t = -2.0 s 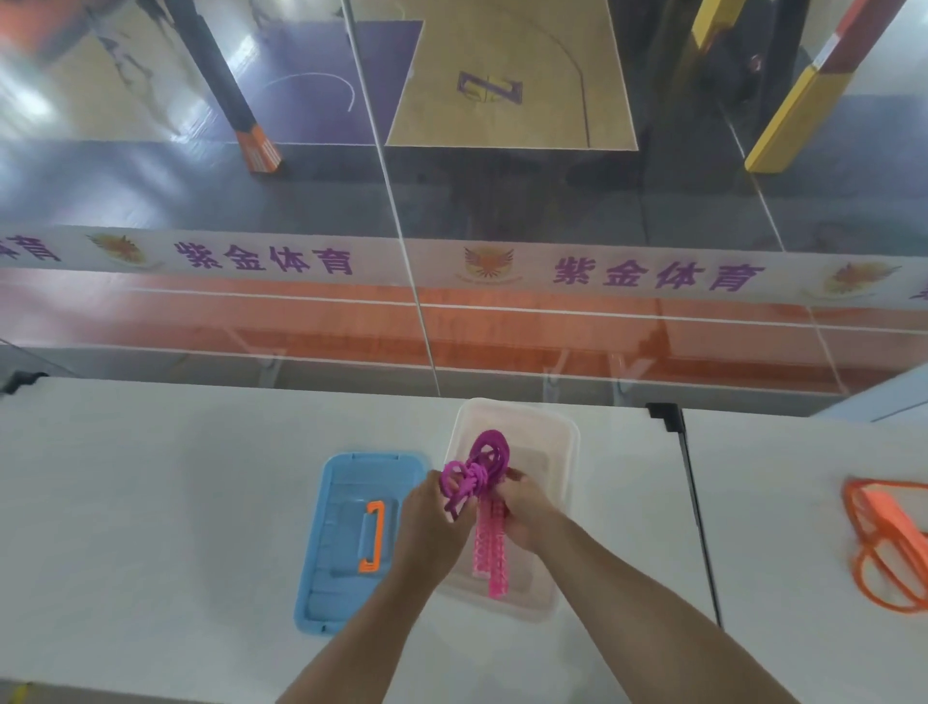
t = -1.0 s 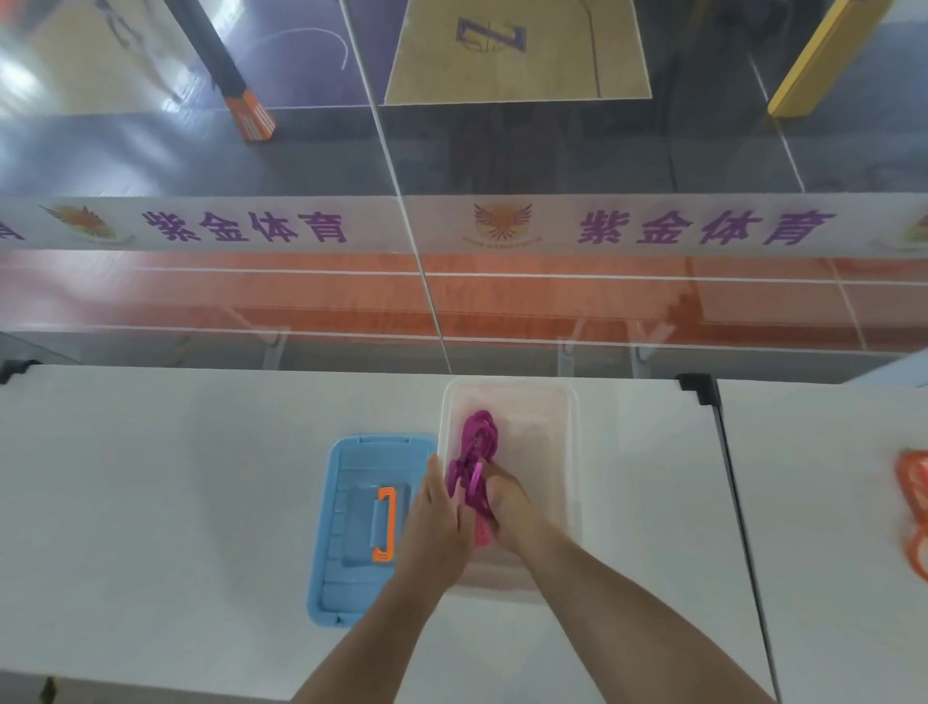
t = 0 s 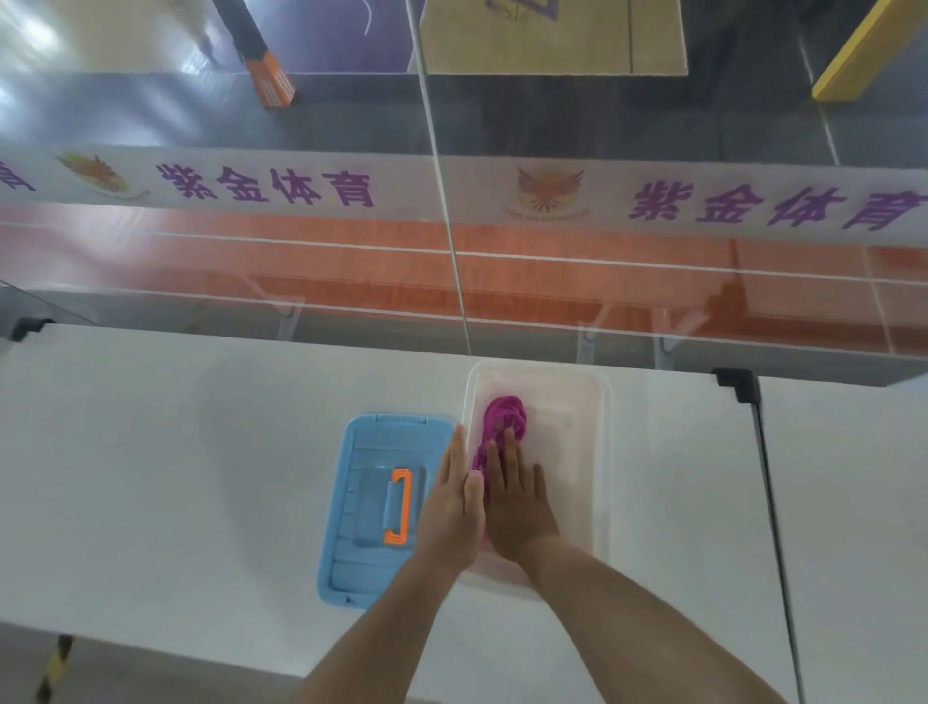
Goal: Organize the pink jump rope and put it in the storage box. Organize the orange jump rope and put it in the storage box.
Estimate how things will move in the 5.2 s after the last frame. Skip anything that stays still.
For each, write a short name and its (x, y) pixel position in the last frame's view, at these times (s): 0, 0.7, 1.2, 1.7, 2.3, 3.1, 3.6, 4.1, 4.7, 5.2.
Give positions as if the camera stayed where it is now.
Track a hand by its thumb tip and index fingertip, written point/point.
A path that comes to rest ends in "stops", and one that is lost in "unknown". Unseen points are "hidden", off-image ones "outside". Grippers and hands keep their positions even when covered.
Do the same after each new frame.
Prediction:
pink jump rope: (496, 443) (500, 470) stops
left hand: (472, 469)/(456, 427) (576, 464)/(579, 437) outside outside outside outside outside outside outside outside
right hand: (486, 494)/(500, 443) (647, 447)/(646, 454) outside outside outside outside outside outside outside outside

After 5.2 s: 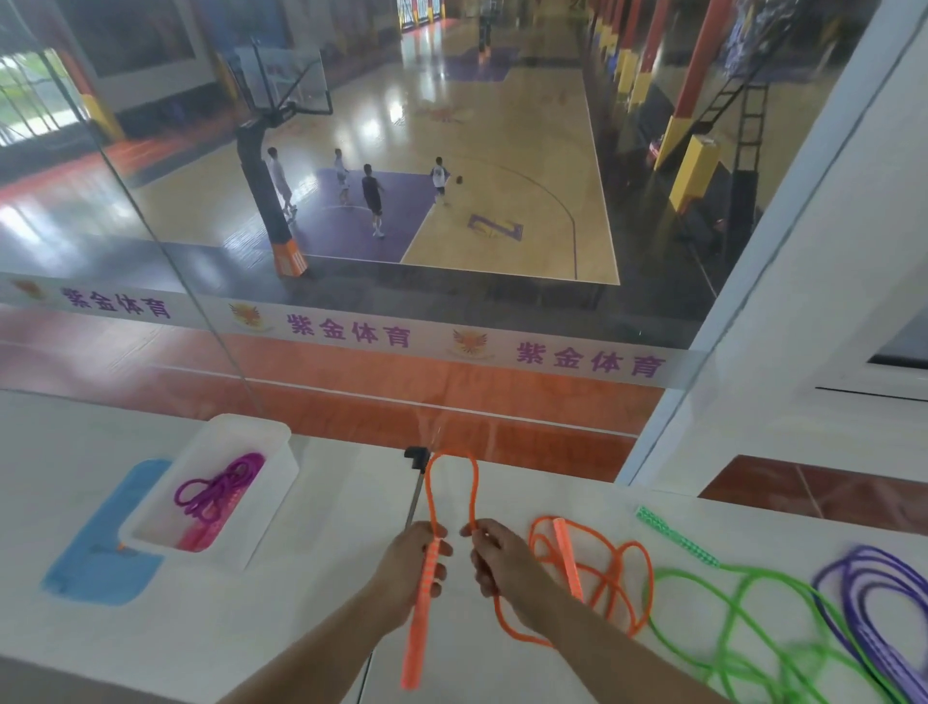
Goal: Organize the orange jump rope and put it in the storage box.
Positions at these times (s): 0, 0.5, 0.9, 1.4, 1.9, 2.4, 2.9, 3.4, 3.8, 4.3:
orange jump rope: (536, 573) (534, 572) (519, 559) (501, 560) (474, 538) (505, 561) (477, 571) (475, 571) (476, 581) (466, 552)
left hand: (434, 540)/(449, 544) (451, 534)/(467, 546) (424, 537)/(441, 540) (478, 559)/(471, 584) (380, 512)/(386, 532) (453, 549)/(469, 569) (425, 531)/(431, 538) (460, 541)/(459, 571) (497, 614)/(490, 613) (392, 523)/(378, 554)
right hand: (480, 539)/(463, 546) (462, 543)/(462, 572) (488, 568)/(489, 580) (478, 543)/(489, 562) (550, 538)/(552, 555) (471, 556)/(466, 572) (472, 585)/(482, 606) (482, 546)/(482, 561) (481, 545)/(478, 560) (538, 549)/(552, 566)

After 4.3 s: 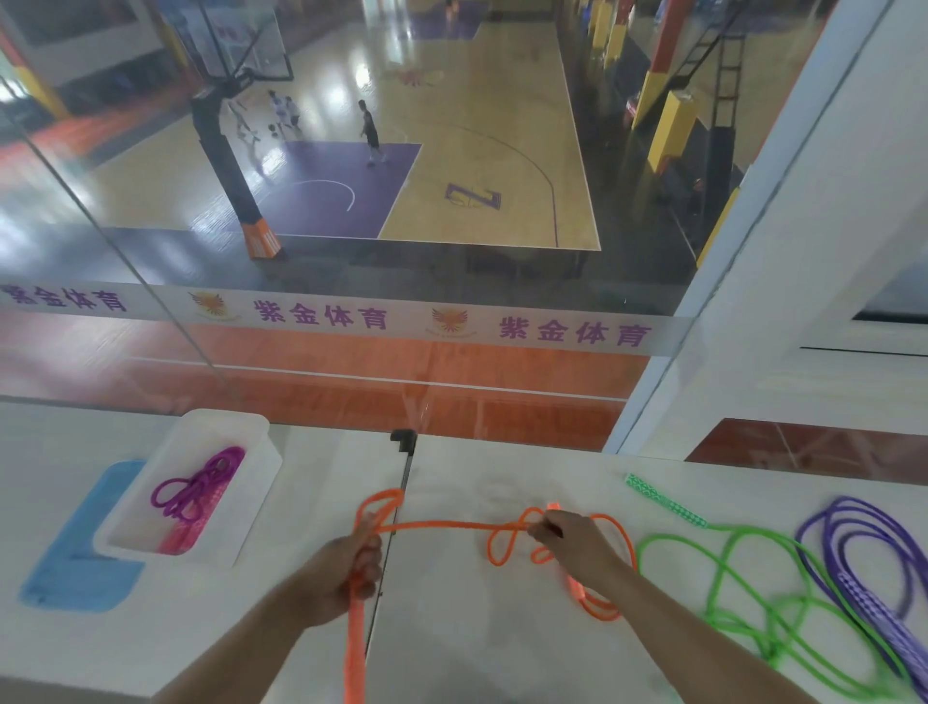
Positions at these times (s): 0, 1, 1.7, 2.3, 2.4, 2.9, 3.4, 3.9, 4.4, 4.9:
orange jump rope: (457, 537) (447, 556) (465, 576) (416, 532) (402, 524) (449, 557) (423, 539) (318, 516) (418, 526) (429, 539)
left hand: (378, 513)/(366, 546) (449, 541)/(459, 560) (487, 579)/(480, 596) (360, 525)/(355, 529) (374, 525)/(371, 532) (472, 545)/(475, 570) (430, 506)/(431, 521) (302, 485)/(307, 498) (426, 492)/(429, 510) (446, 520)/(449, 540)
right hand: (529, 527)/(544, 544) (453, 559)/(466, 585) (476, 545)/(479, 559) (543, 537)/(553, 556) (535, 535)/(533, 554) (471, 562)/(463, 581) (487, 568)/(494, 594) (577, 571)/(585, 594) (430, 547)/(428, 551) (466, 548)/(467, 564)

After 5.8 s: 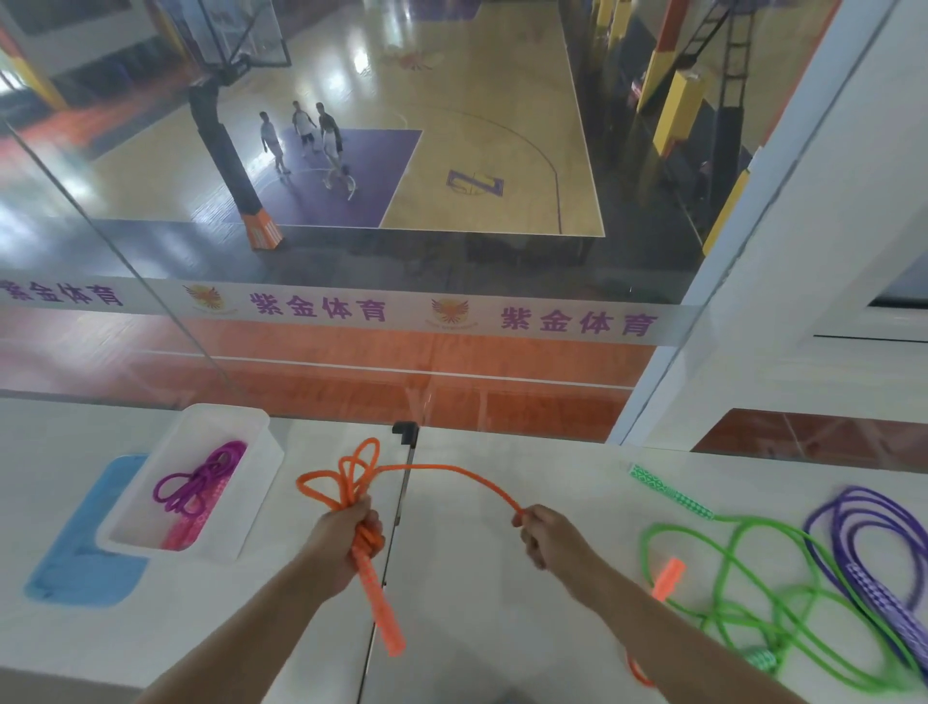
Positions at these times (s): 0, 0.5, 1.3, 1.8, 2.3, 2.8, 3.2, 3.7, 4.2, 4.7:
orange jump rope: (360, 515) (437, 541) (457, 559) (443, 531) (485, 486) (500, 549) (462, 456) (496, 450) (510, 543) (471, 449)
left hand: (373, 503)/(373, 507) (457, 536)/(455, 557) (482, 594)/(475, 591) (407, 538)/(412, 530) (481, 523)/(483, 525) (463, 547)/(467, 541) (461, 473)/(462, 480) (511, 486)/(510, 487) (482, 521)/(476, 526) (484, 460)/(480, 466)
right hand: (530, 523)/(517, 535) (452, 557)/(452, 573) (466, 558)/(479, 574) (492, 563)/(493, 565) (535, 509)/(525, 526) (502, 518)/(511, 520) (516, 537)/(522, 554) (542, 479)/(537, 499) (507, 506)/(517, 489) (504, 485)/(524, 508)

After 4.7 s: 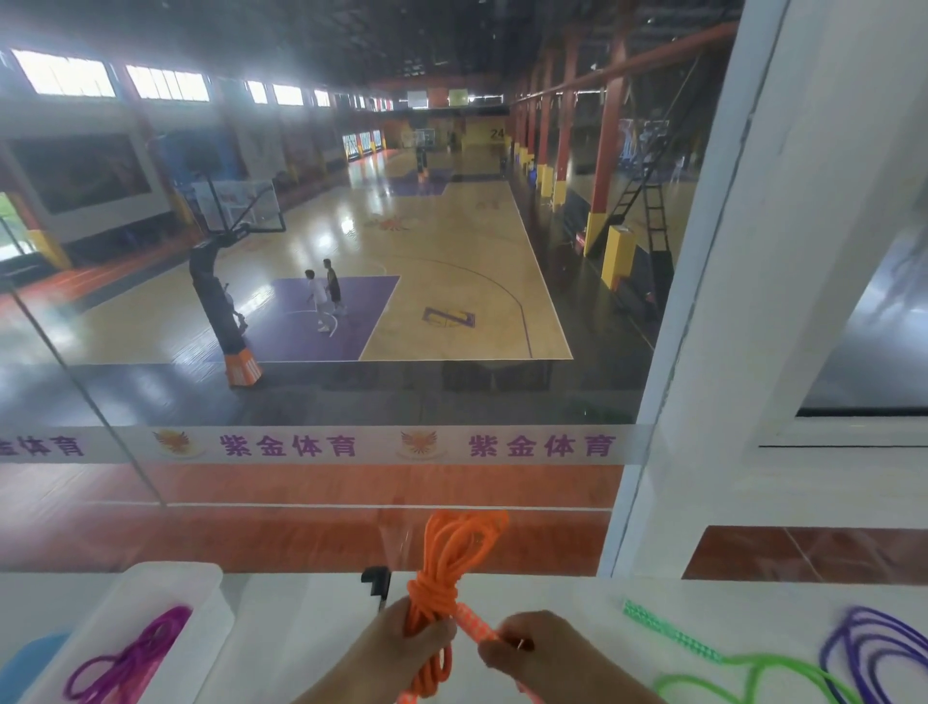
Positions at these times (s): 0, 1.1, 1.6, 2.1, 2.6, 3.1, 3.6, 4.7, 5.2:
orange jump rope: (438, 592) (450, 637) (450, 666) (454, 664) (454, 665) (459, 673) outside outside (477, 677)
left hand: (452, 605)/(448, 613) (455, 697)/(469, 664) outside (424, 703)/outside outside outside outside outside outside
right hand: (474, 633)/(498, 662) (466, 676)/(462, 682) outside (474, 701)/(475, 697) (478, 681)/outside (497, 679)/outside (463, 702)/outside outside outside

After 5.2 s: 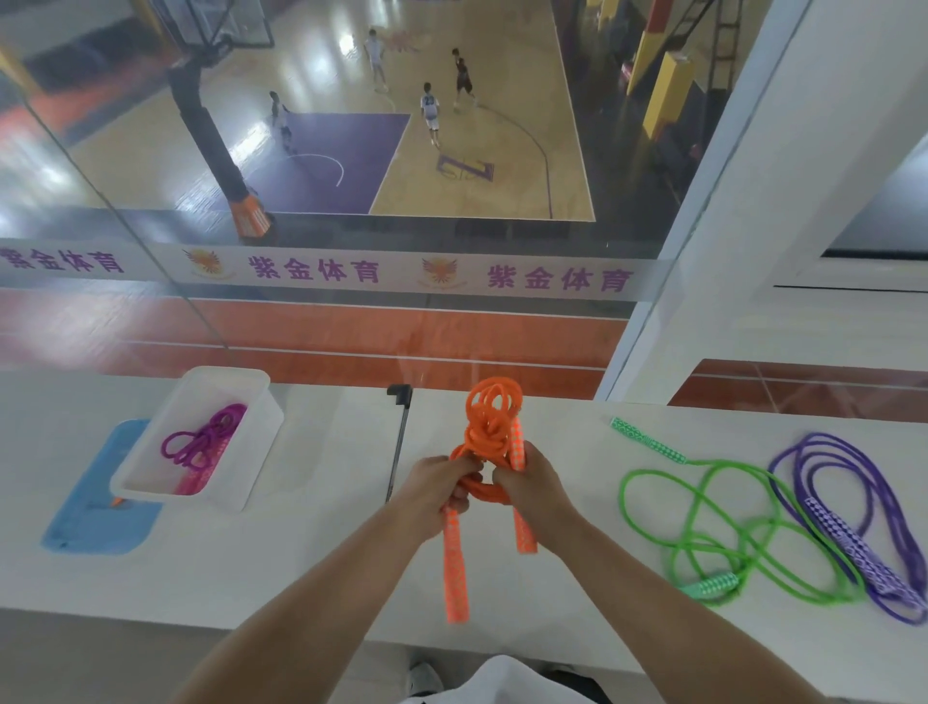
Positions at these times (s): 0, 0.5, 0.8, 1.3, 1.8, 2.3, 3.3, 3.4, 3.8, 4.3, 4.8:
orange jump rope: (489, 443) (491, 436) (485, 441) (442, 436) (481, 442) (482, 443) (463, 455) (456, 453) (387, 439) (313, 434) (315, 457)
left hand: (478, 474)/(480, 474) (480, 482)/(480, 477) (456, 476)/(456, 471) (435, 467)/(437, 462) (461, 462)/(466, 466) (464, 472)/(468, 471) (455, 468)/(471, 455) (445, 468)/(460, 459) (376, 451)/(387, 445) (301, 459)/(319, 456) (317, 462)/(326, 457)
right hand: (505, 480)/(482, 462) (525, 463)/(523, 481) (547, 456)/(550, 470) (539, 447)/(542, 463) (523, 415)/(513, 428) (491, 429)/(494, 431) (461, 440)/(449, 440) (447, 440)/(436, 431) (407, 457)/(428, 430) (407, 472)/(413, 501) (334, 474)/(349, 477)

